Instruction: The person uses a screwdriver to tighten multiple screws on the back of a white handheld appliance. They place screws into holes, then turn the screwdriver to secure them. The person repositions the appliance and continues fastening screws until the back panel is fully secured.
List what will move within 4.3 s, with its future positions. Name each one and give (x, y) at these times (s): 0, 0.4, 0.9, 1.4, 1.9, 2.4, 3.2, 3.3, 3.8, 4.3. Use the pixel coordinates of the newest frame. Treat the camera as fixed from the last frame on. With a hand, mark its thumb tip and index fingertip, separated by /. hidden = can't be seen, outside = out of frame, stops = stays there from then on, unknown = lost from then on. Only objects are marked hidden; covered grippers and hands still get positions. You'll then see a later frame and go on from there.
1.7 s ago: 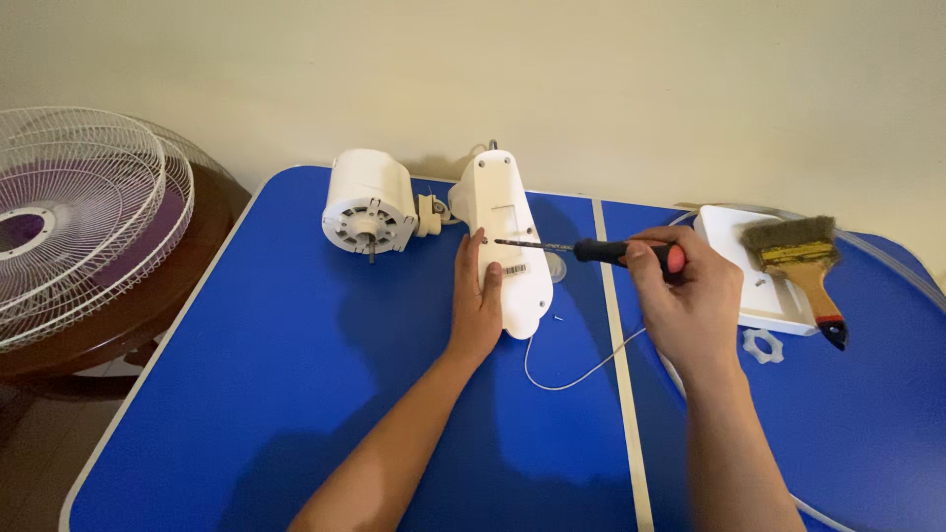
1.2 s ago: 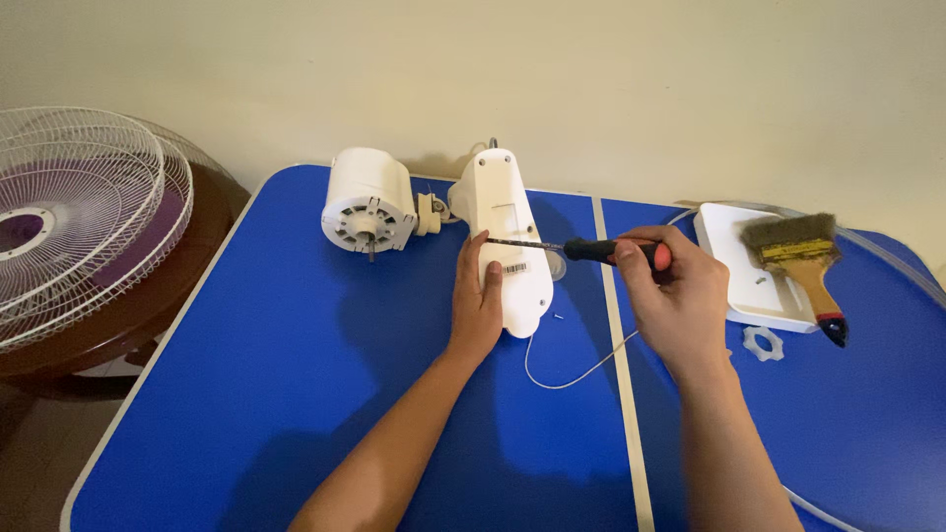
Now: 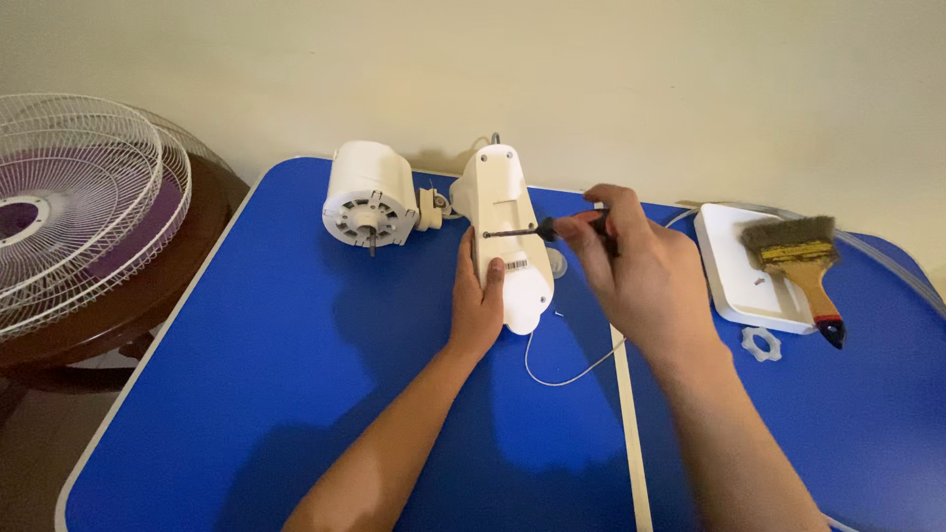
black and red screwdriver: (553, 229) (557, 242) (552, 239) (556, 244) stops
right hand: (569, 223)/(593, 194) (585, 234)/(628, 268) (577, 225)/(601, 238) (590, 228)/(594, 214) (582, 240)/(623, 255) (574, 238)/(583, 226) (566, 251)/(583, 236) (578, 245)/(593, 249) (568, 247)/(585, 223) (583, 254)/(605, 263)

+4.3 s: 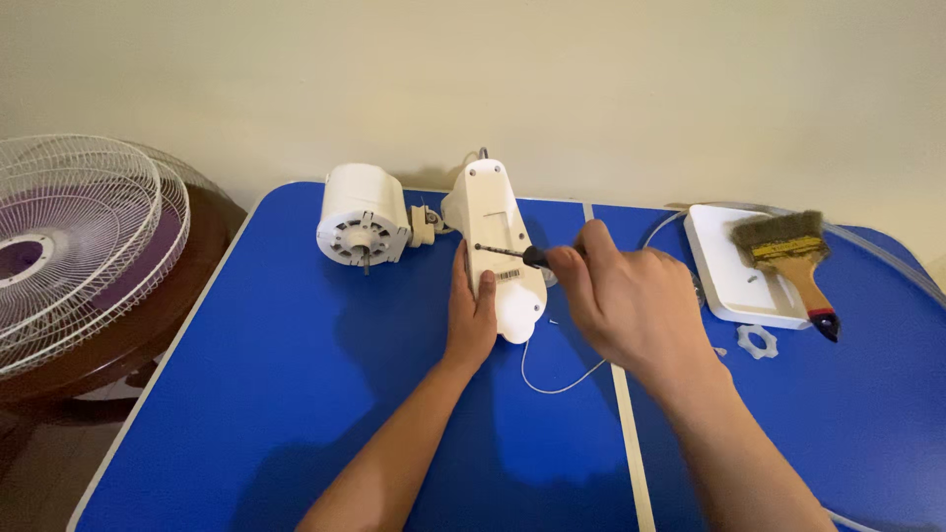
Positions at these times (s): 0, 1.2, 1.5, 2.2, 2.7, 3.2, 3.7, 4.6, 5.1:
black and red screwdriver: (537, 256) (532, 244) (535, 242) (542, 245) (545, 242) (545, 243) (550, 238) (618, 220) (622, 290)
right hand: (567, 260)/(590, 268) (550, 247)/(564, 221) (537, 258)/(568, 212) (542, 264)/(582, 209) (566, 257)/(588, 240) (542, 254)/(577, 243) (563, 258)/(592, 244) (645, 227)/(659, 235) (630, 309)/(641, 293)

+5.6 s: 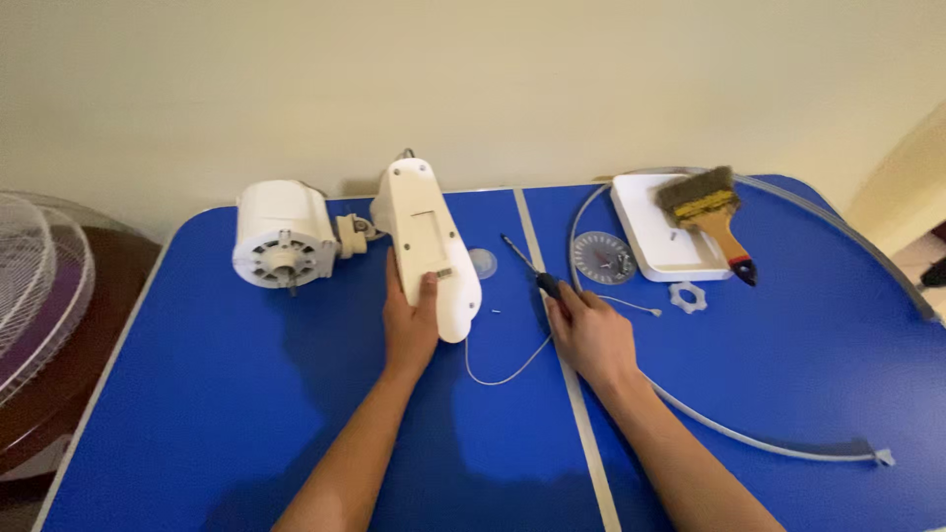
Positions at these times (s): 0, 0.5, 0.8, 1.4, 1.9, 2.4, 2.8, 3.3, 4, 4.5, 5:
small metal screw: (495, 312) (495, 312) (495, 312) (495, 312) (495, 312) (495, 312) (495, 312) (495, 312) (495, 312) (471, 257) (442, 191)
left hand: (431, 273)/(394, 247) (434, 274)/(397, 245) (433, 277)/(398, 247) (432, 274)/(396, 246) (430, 278)/(397, 248) (430, 276)/(394, 250) (431, 277)/(394, 249) (431, 276)/(393, 247) (421, 273)/(388, 249) (419, 272)/(387, 248) (409, 269)/(387, 250)
right hand: (550, 303)/(561, 285) (576, 289)/(587, 284) (660, 260)/(663, 262) (658, 266)/(658, 270) (673, 265)/(682, 278) (666, 268)/(657, 267) (653, 275)/(654, 270) (662, 288)/(672, 282) (553, 305)/(550, 294) (499, 310)/(496, 305) (447, 193)/(445, 182)

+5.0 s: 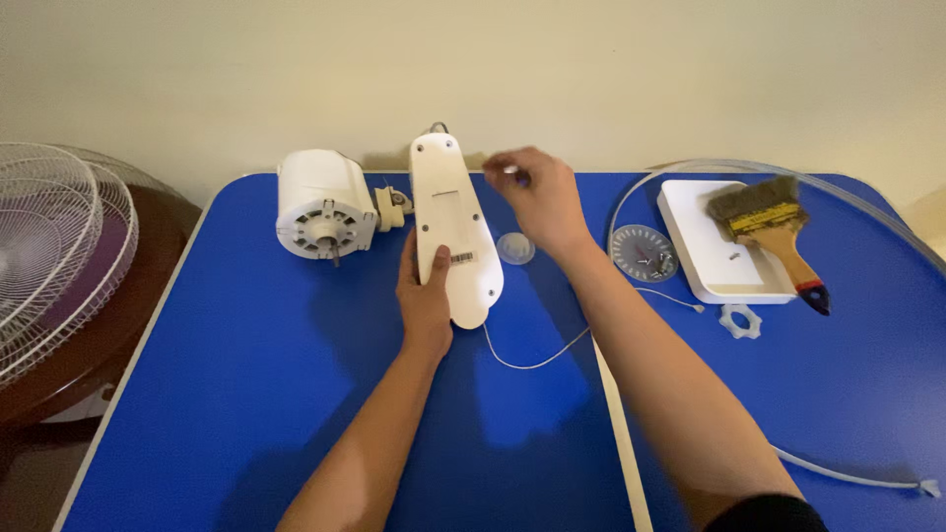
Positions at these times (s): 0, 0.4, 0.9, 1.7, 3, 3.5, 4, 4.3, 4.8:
black and red screwdriver: (577, 276) (577, 276) (577, 276) (577, 276) (577, 276) (577, 276) (580, 283) (579, 277) (603, 171)
small metal screw: (486, 170) (451, 146) (445, 141) (448, 139) (457, 144) stops
left hand: (445, 250)/(422, 228) (432, 247)/(426, 228) (404, 249)/(427, 228) (410, 249)/(425, 229) (428, 246)/(427, 229) (470, 255)/(420, 224) stops
right hand: (491, 172)/(489, 161) (461, 144)/(458, 137) (462, 150)/(448, 138) (454, 146)/(448, 138) (475, 166)/(479, 147) (550, 314)/(570, 287) (581, 320)/(595, 289) (590, 302)/(595, 284) (666, 167)/(673, 159)

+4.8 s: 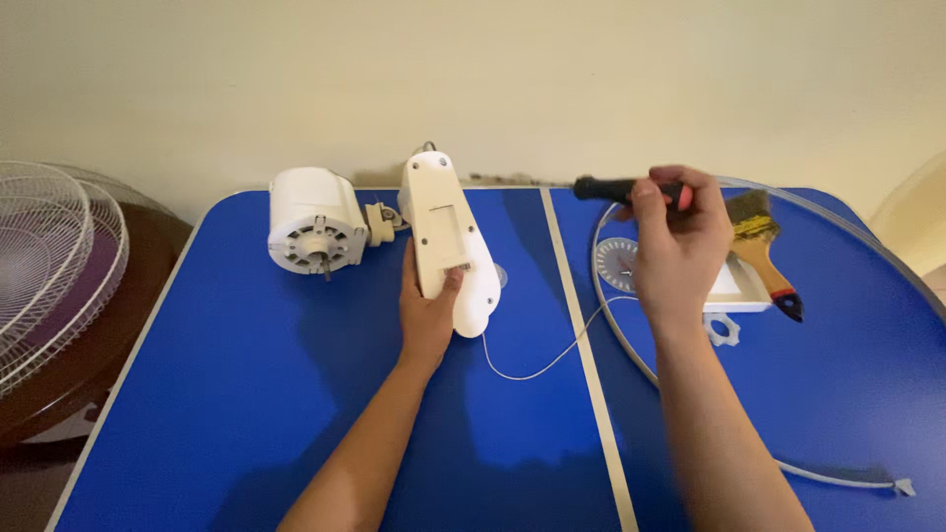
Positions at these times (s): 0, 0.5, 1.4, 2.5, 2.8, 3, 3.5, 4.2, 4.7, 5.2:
black and red screwdriver: (587, 188) (553, 180) (544, 180) (530, 177) (522, 160) (505, 145) (511, 144) (505, 139) (497, 139) (518, 155)
white fan body with attached motor: (445, 239) (450, 239) (451, 243) (452, 243) (452, 242) (453, 244) (453, 244) (454, 246) (450, 246) (460, 271)
small metal screw: (443, 161) (443, 161) (443, 161) (451, 164) (450, 164) (449, 163) (449, 162) (447, 165) (437, 164) (470, 189)
left hand: (459, 269)/(419, 236) (458, 276)/(422, 239) (439, 267)/(422, 239) (438, 267)/(423, 238) (440, 267)/(423, 238) (440, 266)/(424, 238) (440, 268)/(427, 240) (442, 270)/(425, 239) (436, 269)/(422, 244) (441, 296)/(426, 263)
right hand: (646, 183)/(652, 176) (597, 177)/(602, 171) (586, 179)/(592, 169) (565, 182)/(578, 169) (542, 151)/(561, 134) (515, 134)/(530, 113) (517, 116)/(550, 118) (534, 86)/(542, 90) (528, 111)/(531, 92) (530, 120)/(545, 116)

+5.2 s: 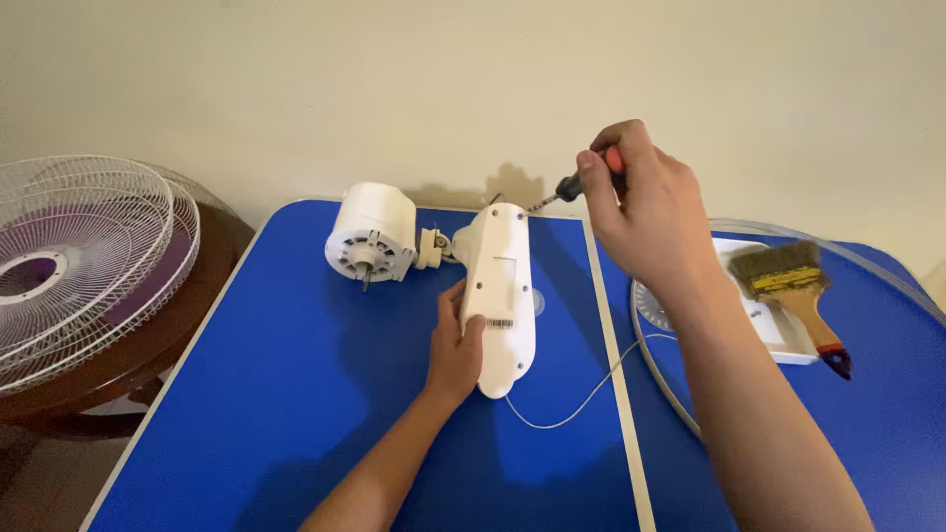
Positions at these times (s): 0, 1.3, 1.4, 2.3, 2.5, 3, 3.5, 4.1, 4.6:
black and red screwdriver: (571, 188) (565, 214) (563, 211) (568, 214) (567, 211) (568, 216) (578, 206) (602, 214) (606, 218)
left hand: (478, 314)/(466, 281) (484, 322)/(458, 277) (485, 320)/(457, 276) (483, 321)/(457, 279) (482, 320)/(457, 277) (481, 321)/(458, 277) (482, 323)/(459, 277) (494, 334)/(475, 284) (490, 331)/(471, 283)
right hand: (586, 157)/(600, 154) (591, 189)/(600, 183) (602, 186)/(597, 173) (617, 196)/(616, 173) (609, 198)/(611, 164) (606, 191)/(606, 175) (620, 180)/(625, 188) (642, 190)/(646, 187) (642, 194)/(657, 204)

